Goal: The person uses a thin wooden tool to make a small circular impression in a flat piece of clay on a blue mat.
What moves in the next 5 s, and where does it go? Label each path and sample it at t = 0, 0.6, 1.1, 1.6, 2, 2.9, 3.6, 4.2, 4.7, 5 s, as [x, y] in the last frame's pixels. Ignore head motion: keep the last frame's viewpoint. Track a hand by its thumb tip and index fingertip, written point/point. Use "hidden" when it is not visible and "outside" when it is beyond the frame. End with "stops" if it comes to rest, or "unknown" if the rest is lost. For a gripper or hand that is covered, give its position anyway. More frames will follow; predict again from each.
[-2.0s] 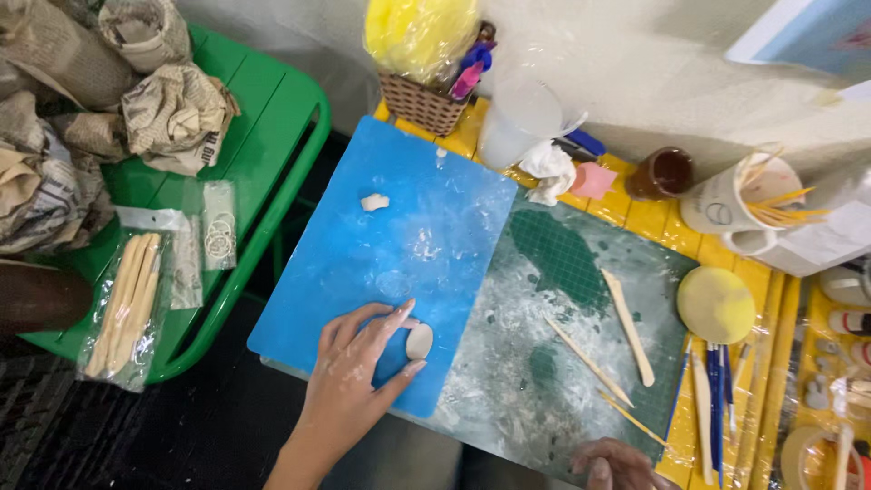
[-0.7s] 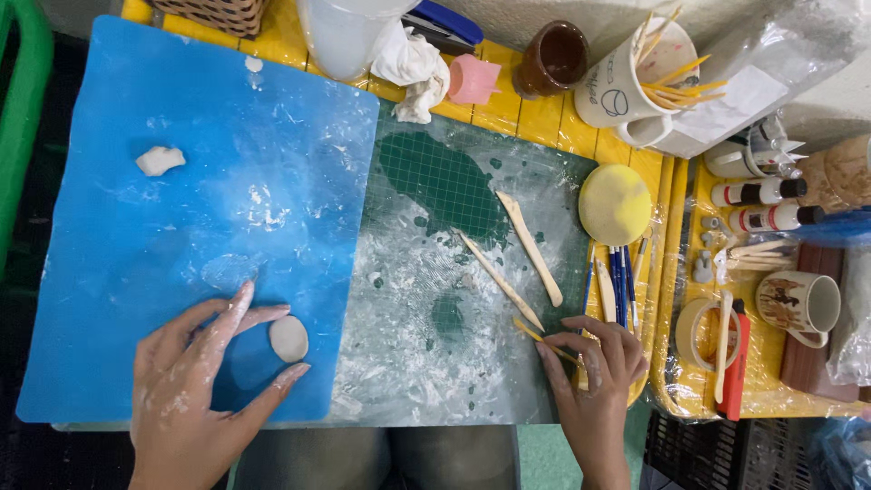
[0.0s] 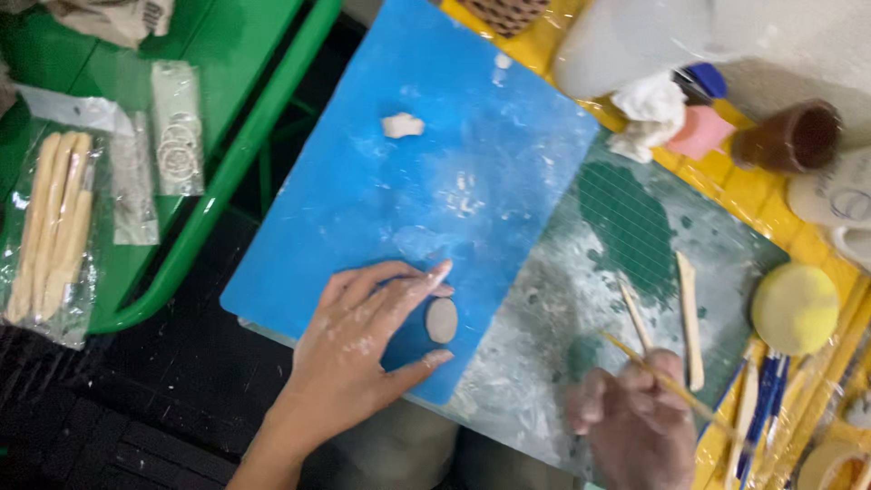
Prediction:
thin yellow sculpting tool: [674, 388] [568, 361] [565, 356] [561, 357] [654, 347] [539, 277] stops
pointed wooden modeling tool: [638, 324] [638, 324] [638, 324] [638, 324] [638, 324] [507, 327] [452, 325] [452, 332] [453, 338] [525, 317]
left hand: [449, 355]/[445, 276] [462, 355]/[479, 274] [463, 350]/[478, 272] [461, 346]/[476, 270] [453, 347]/[463, 267] [388, 329]/[383, 251] [391, 348]/[384, 324] [382, 358]/[376, 331] [376, 368]/[371, 345] [308, 323]/[296, 308]
right hand: [650, 396]/[650, 372] [526, 344]/[536, 330] [521, 337]/[529, 325] [517, 337]/[525, 325] [634, 343]/[630, 360] [541, 338]/[531, 334] [505, 340]/[488, 337] [492, 348]/[477, 344] [479, 364]/[468, 359] [534, 322]/[520, 336]

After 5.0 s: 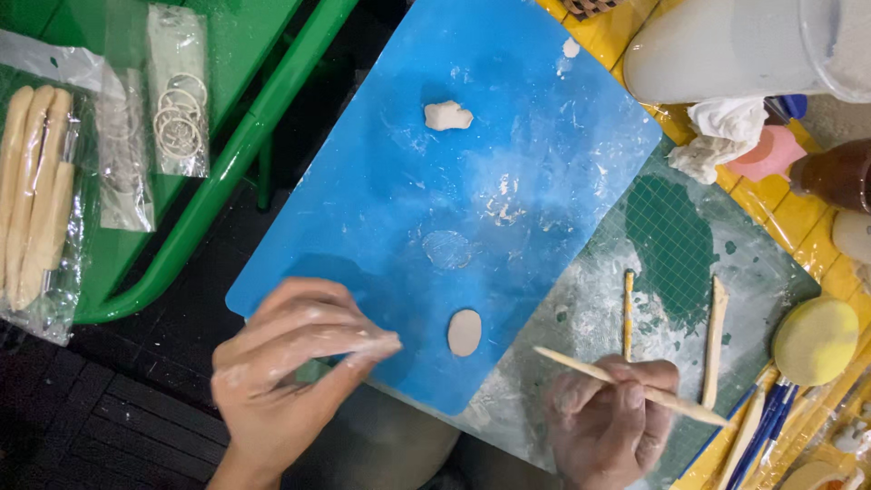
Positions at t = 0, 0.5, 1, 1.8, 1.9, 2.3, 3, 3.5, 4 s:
pointed wooden modeling tool: [630, 387] [568, 371] [564, 365] [571, 378] [554, 386] [544, 387] [544, 386] [519, 403] [509, 397]
left hand: [392, 340]/[387, 326] [432, 287]/[432, 268] [443, 290]/[432, 275] [439, 282]/[437, 260] [437, 283]/[434, 261] [441, 288]/[430, 278] [442, 287]/[431, 277] [432, 277]/[434, 255] [442, 285]/[429, 272]
right hand: [624, 381]/[602, 391] [554, 365]/[566, 362] [546, 360]/[557, 356] [562, 374]/[576, 369] [541, 386]/[558, 379] [528, 385]/[546, 374] [526, 385]/[545, 377] [499, 404]/[520, 399] [486, 394]/[499, 395]

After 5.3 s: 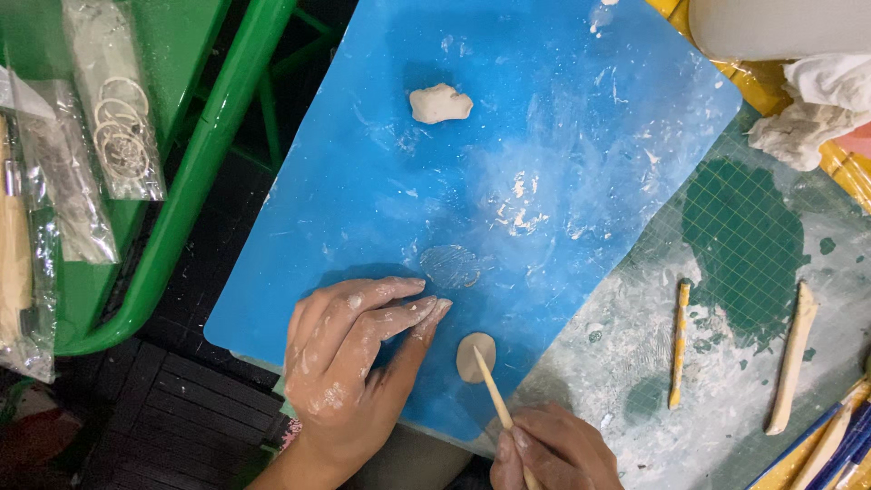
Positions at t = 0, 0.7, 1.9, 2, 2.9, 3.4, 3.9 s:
left hand: [441, 314]/[421, 307] [440, 312]/[424, 302] [434, 310]/[429, 285] [436, 310]/[429, 287] [441, 311]/[428, 297] [440, 309]/[428, 294] [475, 362]/[482, 300]
right hand: [500, 429]/[524, 429] [503, 424]/[527, 425] [499, 427]/[512, 428] [506, 429]/[527, 432] [519, 428]/[547, 427] [520, 426]/[544, 429] [527, 433]/[547, 432]

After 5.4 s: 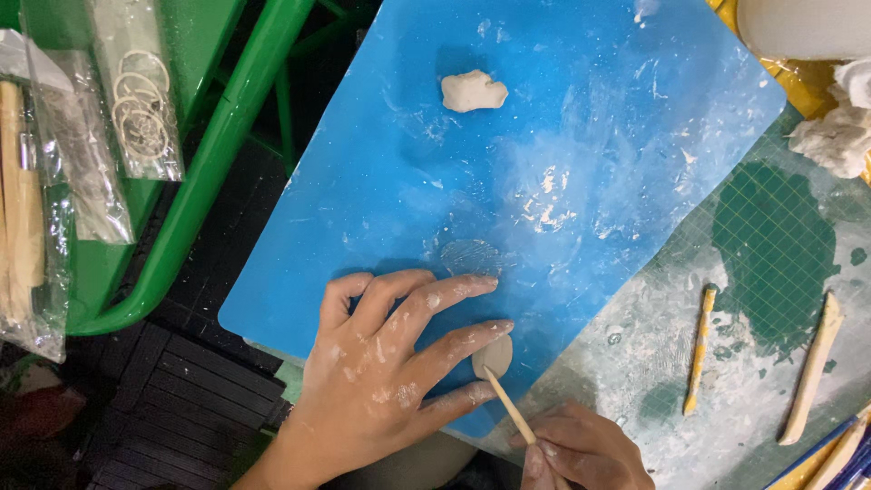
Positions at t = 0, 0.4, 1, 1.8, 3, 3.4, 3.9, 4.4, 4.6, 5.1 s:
pointed wooden modeling tool: [542, 456] [547, 457] [556, 453] [555, 450] [546, 460] [553, 459] [547, 458] [553, 457] [560, 457] [585, 400]
left hand: [492, 397]/[499, 331] [495, 396]/[495, 334] [499, 398]/[497, 333] [499, 398]/[495, 337] [495, 396]/[495, 336] [498, 399]/[499, 336] [496, 397]/[498, 334] [495, 402]/[497, 338] [492, 402]/[499, 338] [476, 392]/[474, 336]
right hand: [532, 430]/[561, 438] [546, 434]/[573, 436] [549, 427]/[561, 436] [550, 426]/[571, 433] [536, 428]/[549, 432] [545, 435]/[571, 438] [549, 434]/[574, 437] [547, 435]/[572, 441] [552, 438]/[572, 445] [574, 391]/[595, 386]

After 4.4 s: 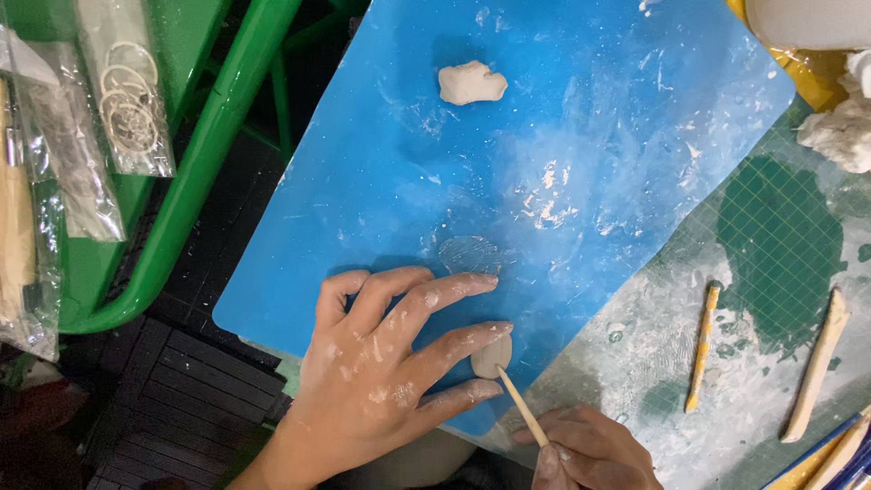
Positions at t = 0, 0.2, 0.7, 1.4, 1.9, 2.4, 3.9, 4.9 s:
pointed wooden modeling tool: [551, 455] [559, 455] [585, 395] [579, 411] [589, 416] [597, 411] [594, 421] [642, 402]
left hand: [495, 399]/[498, 335] [492, 399]/[500, 334] [475, 389]/[475, 333] [470, 389]/[473, 338] [474, 394]/[477, 342] [475, 393]/[477, 340] [477, 390]/[479, 340] [473, 388]/[474, 327]
right hand: [545, 432]/[571, 438] [551, 436]/[571, 443] [574, 389]/[594, 384] [567, 389]/[584, 401] [572, 389]/[589, 405] [580, 385]/[598, 401] [576, 391]/[596, 401] [622, 389]/[640, 399]

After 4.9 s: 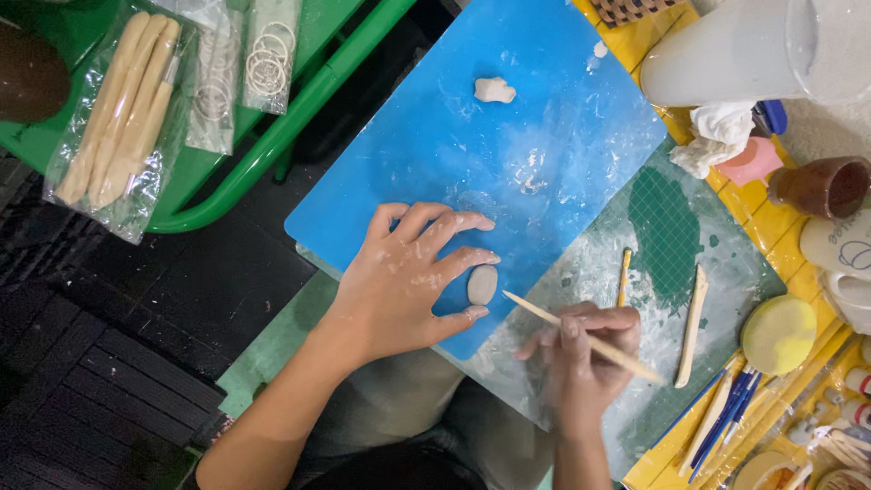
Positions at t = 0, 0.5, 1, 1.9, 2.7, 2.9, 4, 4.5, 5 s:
thin yellow sculpting tool: [622, 289] [622, 289] [622, 289] [622, 289] [645, 306] [688, 319] [582, 292] [579, 293] [573, 291]
pointed wooden modeling tool: [585, 338] [596, 336] [566, 328] [553, 303] [574, 326] stops
right hand: [573, 325]/[586, 329] [608, 341]/[615, 341] [572, 335]/[579, 323] [550, 308]/[554, 292] [622, 333]/[637, 333] [666, 350]/[689, 347] [609, 341]/[580, 318] [595, 335]/[578, 336] [590, 329]/[591, 326]

